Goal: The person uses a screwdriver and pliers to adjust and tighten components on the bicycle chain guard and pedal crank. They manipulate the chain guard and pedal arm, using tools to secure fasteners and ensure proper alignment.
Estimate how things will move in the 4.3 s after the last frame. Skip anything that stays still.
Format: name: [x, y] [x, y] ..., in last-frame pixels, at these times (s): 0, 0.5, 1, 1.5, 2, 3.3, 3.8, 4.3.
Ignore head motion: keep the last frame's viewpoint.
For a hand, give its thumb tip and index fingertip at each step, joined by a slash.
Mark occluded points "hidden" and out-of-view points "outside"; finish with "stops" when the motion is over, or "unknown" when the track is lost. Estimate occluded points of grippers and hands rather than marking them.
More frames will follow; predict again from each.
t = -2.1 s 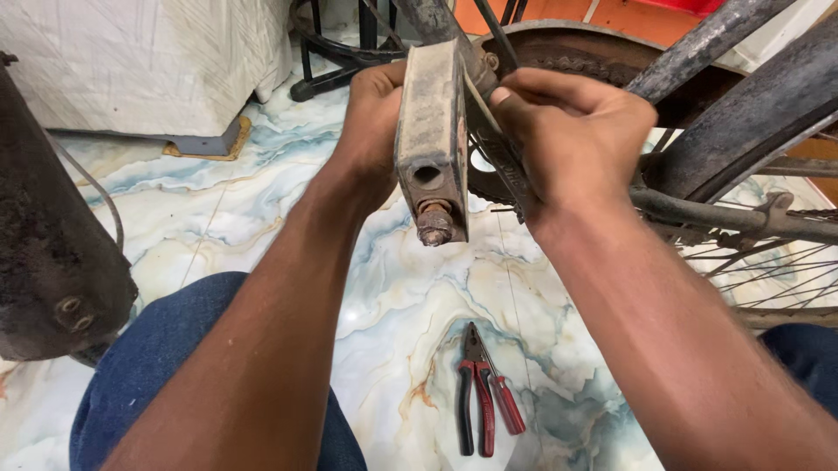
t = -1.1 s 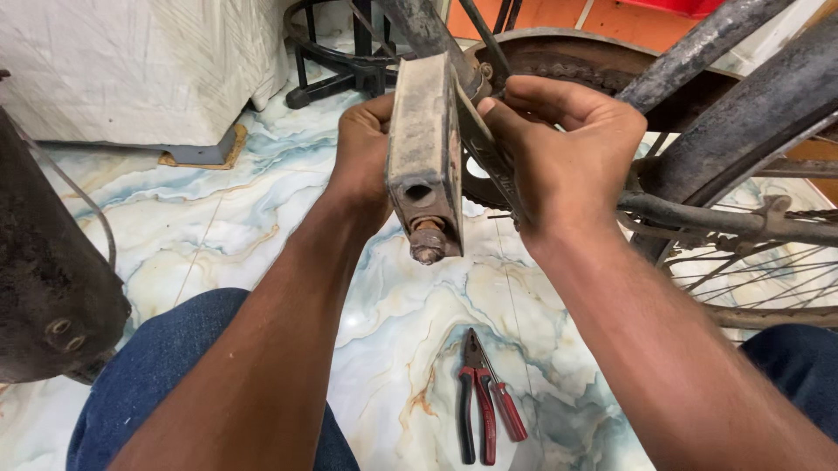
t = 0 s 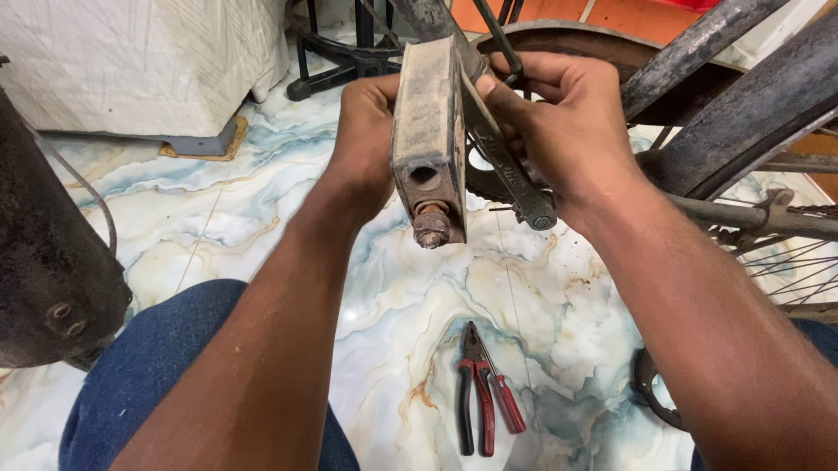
rusty metal chain guard: [602, 47] [518, 32] [523, 35] [512, 38] [501, 37] hidden [524, 24] [528, 26]
left hand: [453, 97]/[457, 104] [442, 93]/[450, 78] [438, 96]/[447, 85] [430, 85]/[437, 96] [454, 77]/[446, 90] [469, 64]/[466, 47] [468, 70]/[462, 69] [470, 69]/[466, 75]
right hand: [476, 81]/[474, 69] [531, 57]/[518, 22] [515, 39]/[485, 24] [507, 43]/[484, 36] [503, 12]/outside [518, 18]/[496, 25] [496, 70]/[490, 53] [524, 30]/[513, 34]

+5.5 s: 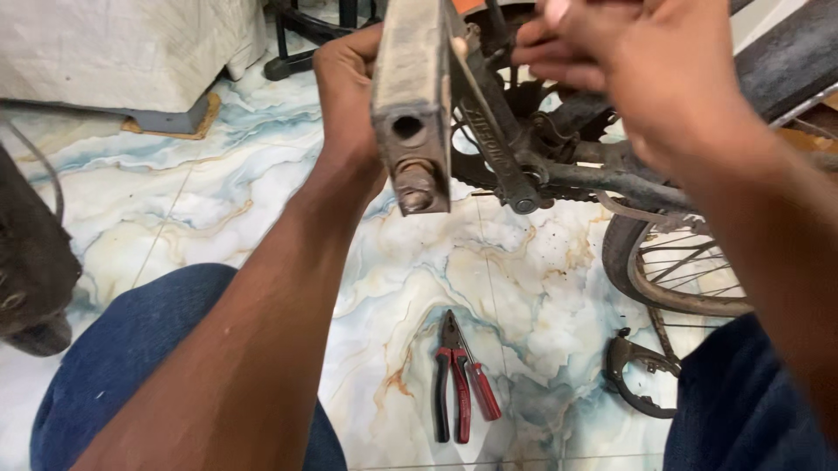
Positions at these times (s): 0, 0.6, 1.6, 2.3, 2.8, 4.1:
red-handled screwdriver: [478, 375] [478, 375] [705, 41] [623, 33] [623, 22] outside
rusty metal chain guard: hidden [538, 44] [572, 35] [531, 43] [534, 38] [598, 56]
left hand: [444, 47]/[448, 51] [389, 36]/[396, 56] [439, 57]/[396, 89] [455, 85]/[430, 75] [460, 81]/[436, 74] [460, 90]/[441, 80]
right hand: [556, 8]/[550, 7] [521, 274]/[508, 264] [612, 136]/[603, 133] [559, 66]/[546, 56] [561, 66]/[544, 53] [553, 54]/[544, 2]

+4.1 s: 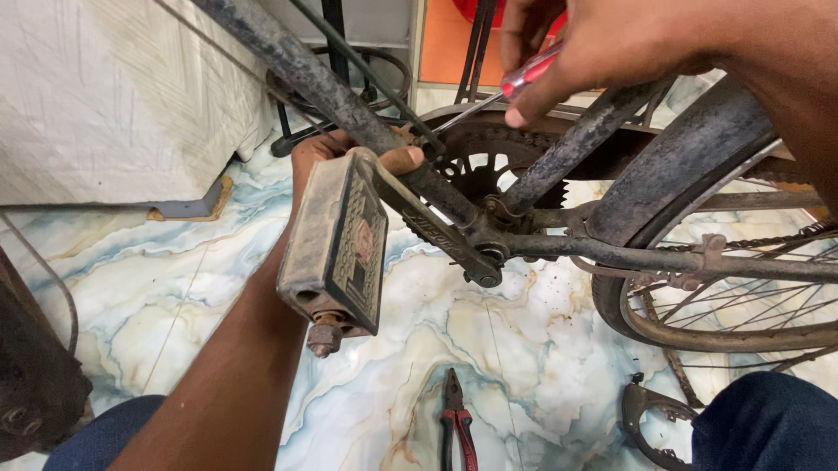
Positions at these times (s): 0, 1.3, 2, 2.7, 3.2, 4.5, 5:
red-handled screwdriver: [511, 89] [508, 110] [517, 115] [524, 119] [533, 116] [527, 112] [535, 105]
rusty metal chain guard: [550, 127] [536, 150] [546, 157] [562, 156] [569, 162] [566, 160] [565, 153]
left hand: [414, 156]/[404, 144] [425, 169]/[413, 164] [441, 164]/[429, 161] [443, 165]/[434, 155] [447, 165]/[434, 153] stops
right hand: [511, 122]/[511, 71] [520, 143]/[516, 95] [534, 144]/[535, 113] [553, 135]/[553, 96] [532, 138]/[555, 94] [527, 113]/[571, 87] [530, 92]/[562, 88]

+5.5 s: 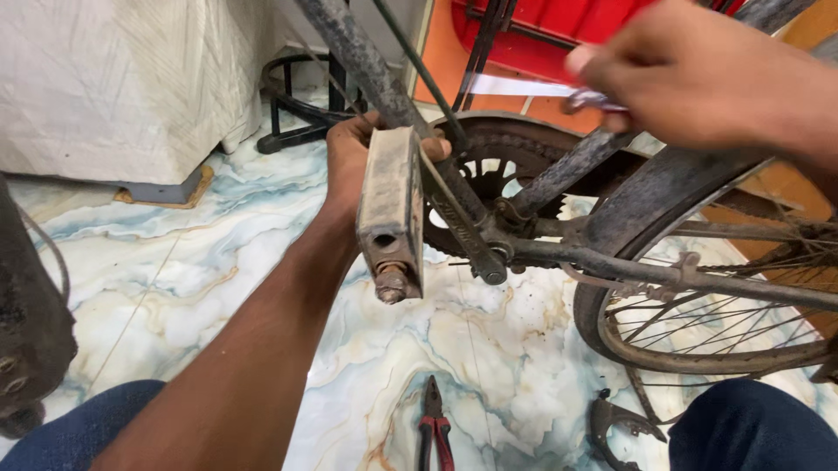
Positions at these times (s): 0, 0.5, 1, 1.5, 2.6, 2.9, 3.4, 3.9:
red-handled screwdriver: [574, 93] [481, 231] [490, 245] [436, 270] [384, 360] [418, 384] [451, 379] [475, 378]
bicycle pedal with crank arm: [392, 207] [410, 210] [428, 256] [364, 281] [348, 383] [390, 402] [426, 398] [450, 397]
rusty metal chain guard: [543, 137] [549, 146] [565, 166] [563, 161] [523, 147] [522, 153] [529, 142] [526, 139]
left hand: [443, 148]/[427, 139] [442, 143]/[424, 133] [463, 179]/[450, 162] [452, 167]/[452, 156] [420, 163]/[406, 146] [427, 171]/[406, 144] [425, 156]/[403, 130] [422, 162]/[396, 125]
right hand: [567, 72]/[595, 115] [438, 196]/[427, 242] [434, 234]/[416, 280] [364, 269]/[355, 303] [341, 387]/[355, 402] [380, 406]/[417, 405] [416, 402]/[445, 402] [438, 402]/[469, 409]

